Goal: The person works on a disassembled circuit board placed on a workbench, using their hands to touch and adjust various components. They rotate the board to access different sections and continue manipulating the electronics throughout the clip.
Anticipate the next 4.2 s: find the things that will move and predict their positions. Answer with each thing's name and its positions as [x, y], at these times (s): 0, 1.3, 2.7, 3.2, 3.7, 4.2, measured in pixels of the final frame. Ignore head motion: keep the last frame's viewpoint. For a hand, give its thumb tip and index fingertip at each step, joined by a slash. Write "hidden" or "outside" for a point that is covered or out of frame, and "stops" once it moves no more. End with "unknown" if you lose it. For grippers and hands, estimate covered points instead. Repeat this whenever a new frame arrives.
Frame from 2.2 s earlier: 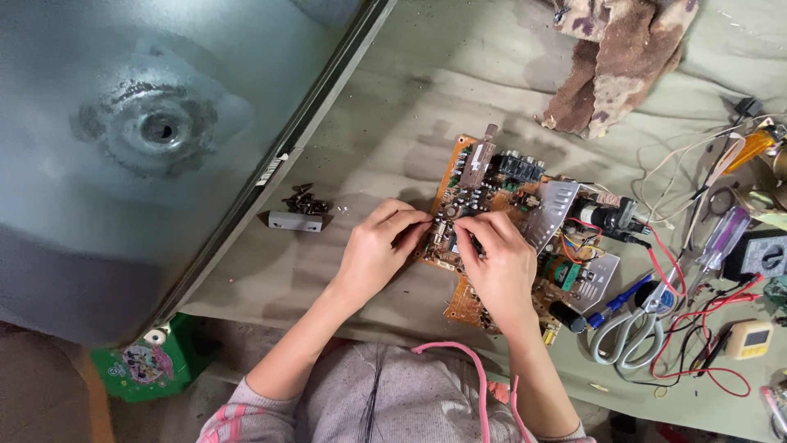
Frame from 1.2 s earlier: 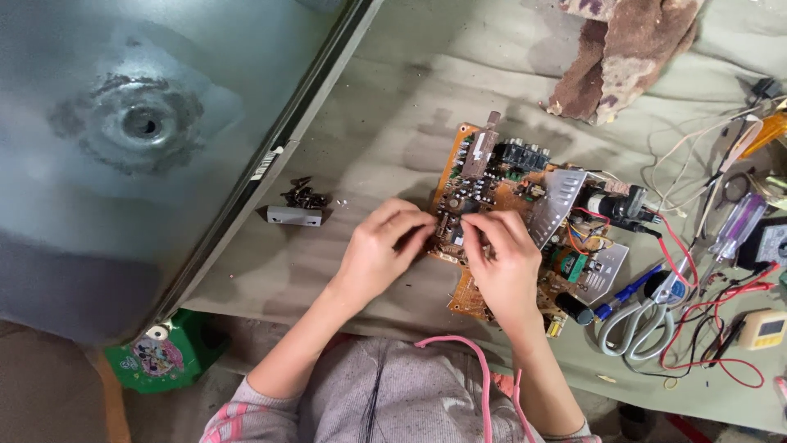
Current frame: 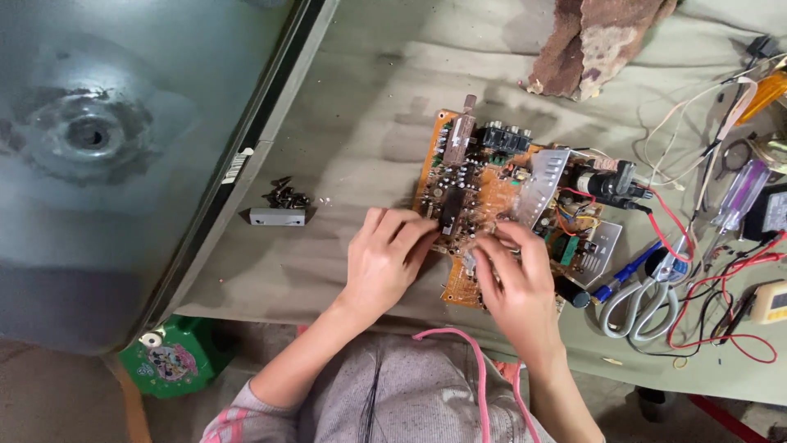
left hand: [430, 229]/[433, 224] [450, 250]/[445, 251] [405, 241]/[405, 245] [406, 241]/[408, 239] [407, 236]/[416, 239] [408, 230]/[410, 241]
right hand: [479, 249]/[480, 241] [469, 252]/[470, 251] [429, 237]/[431, 241] [431, 237]/[433, 240] [440, 241]/[441, 242] [441, 241]/[442, 242]

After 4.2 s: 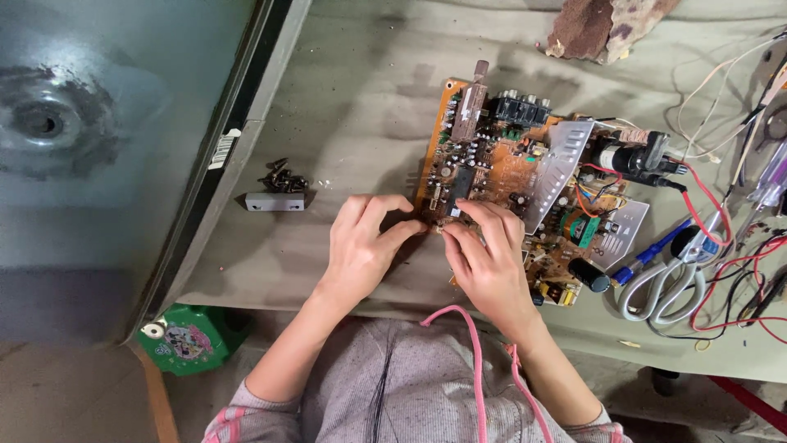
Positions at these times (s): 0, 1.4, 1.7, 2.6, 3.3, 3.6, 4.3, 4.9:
left hand: [412, 218]/[415, 230] [407, 222]/[411, 229] [414, 223]/[413, 223] [415, 212]/[422, 208] [428, 208]/[431, 202] [442, 180]/[443, 184] [409, 177]/[415, 176] [412, 182]/[418, 178]
right hand: [448, 229]/[449, 230] [447, 229]/[449, 223] [447, 229]/[451, 222] [449, 231]/[453, 226] [500, 249]/[500, 245] [519, 231]/[520, 232] [457, 183]/[452, 186] [452, 184]/[444, 182]

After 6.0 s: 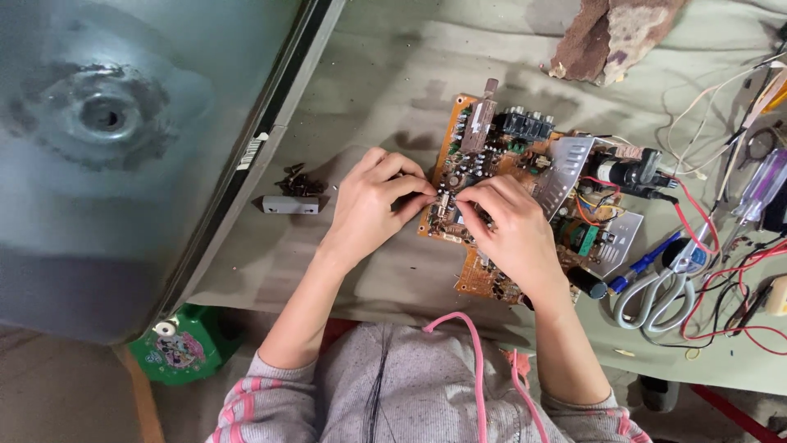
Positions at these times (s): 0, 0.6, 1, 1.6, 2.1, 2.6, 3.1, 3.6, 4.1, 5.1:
orange circuit board: [528, 206] [537, 234] [537, 216] [535, 213] [534, 210] [527, 211] [532, 213] [535, 215] [537, 213] [530, 211]
left hand: [429, 191]/[425, 193] [432, 208]/[429, 206] [431, 191]/[432, 192] [459, 183]/[460, 184] [464, 174]/[469, 175] [456, 169]/[460, 170] [456, 174]/[461, 172] [459, 176]/[461, 174] [455, 171]/[460, 170] [449, 173]/[447, 173]
right hand: [464, 201]/[460, 200] [526, 217]/[518, 215] [517, 185]/[518, 187] [508, 177]/[512, 183] [511, 177]/[510, 184] [496, 176]/[501, 177] [493, 183]/[503, 180] [495, 181]/[499, 179] [496, 182]/[499, 178] [470, 179]/[472, 182]

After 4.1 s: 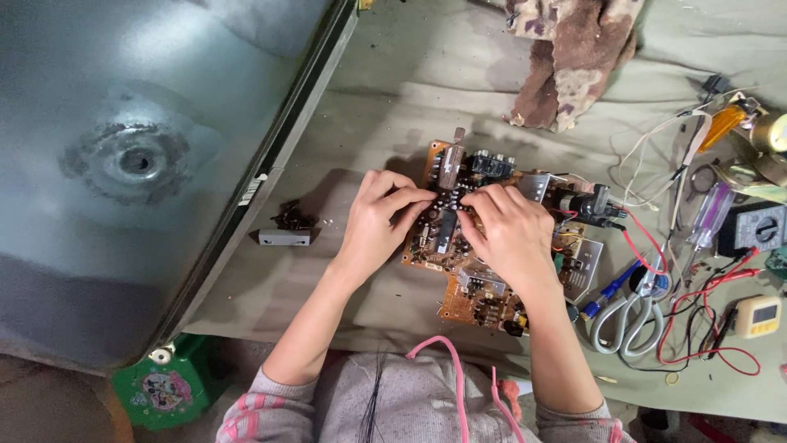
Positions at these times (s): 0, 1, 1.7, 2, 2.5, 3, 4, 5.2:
left hand: [427, 201]/[431, 200] [424, 203]/[422, 203] [425, 198]/[426, 194] [415, 194]/[432, 204] [411, 196]/[437, 201] [401, 188]/[420, 183] [416, 190]/[419, 184] [430, 186]/[429, 186]
right hand: [464, 210]/[467, 206] [442, 208]/[444, 210] [450, 206]/[449, 203] [471, 209]/[454, 204] [471, 213]/[452, 211] [461, 213]/[447, 210] [464, 210]/[440, 194] [474, 210]/[456, 196]

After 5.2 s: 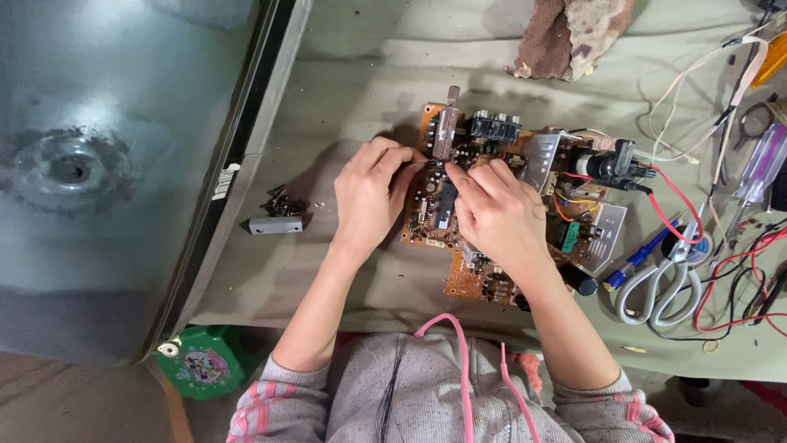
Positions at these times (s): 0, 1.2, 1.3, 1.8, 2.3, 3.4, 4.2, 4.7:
left hand: [421, 162]/[419, 162] [432, 164]/[431, 167] [433, 163]/[431, 168] [412, 176]/[415, 174] [413, 177]/[416, 177] [418, 179]/[423, 178] [464, 175]/[468, 154] [473, 157]/[463, 175]
right hand: [470, 187]/[449, 171] [479, 190]/[463, 177] [479, 189]/[462, 176] [469, 212]/[450, 192] [465, 214]/[443, 190] [491, 201]/[479, 178] [499, 188]/[494, 154] [500, 191]/[506, 155]

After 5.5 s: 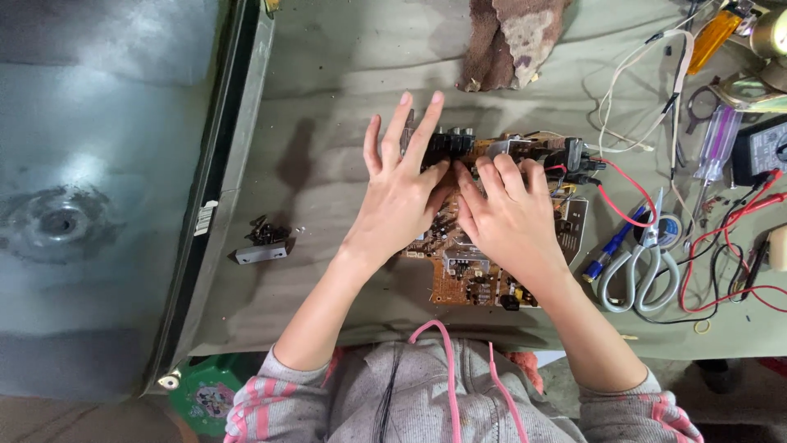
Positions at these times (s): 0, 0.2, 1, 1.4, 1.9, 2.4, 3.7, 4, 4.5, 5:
left hand: [448, 189]/[446, 169] [439, 191]/[440, 164] [374, 213]/[408, 189] [372, 214]/[412, 191] [422, 246]/[424, 204] [430, 259]/[427, 206] [410, 261]/[403, 211] [409, 262]/[404, 211] [428, 267]/[427, 216] [424, 260]/[426, 213]
right hand: [462, 196]/[460, 172] [472, 200]/[469, 171] [460, 203]/[463, 166] [454, 205]/[454, 166] [465, 220]/[466, 181] [454, 219]/[458, 177] [437, 238]/[434, 195] [439, 240]/[434, 195] [441, 249]/[425, 208] [445, 251]/[429, 214]

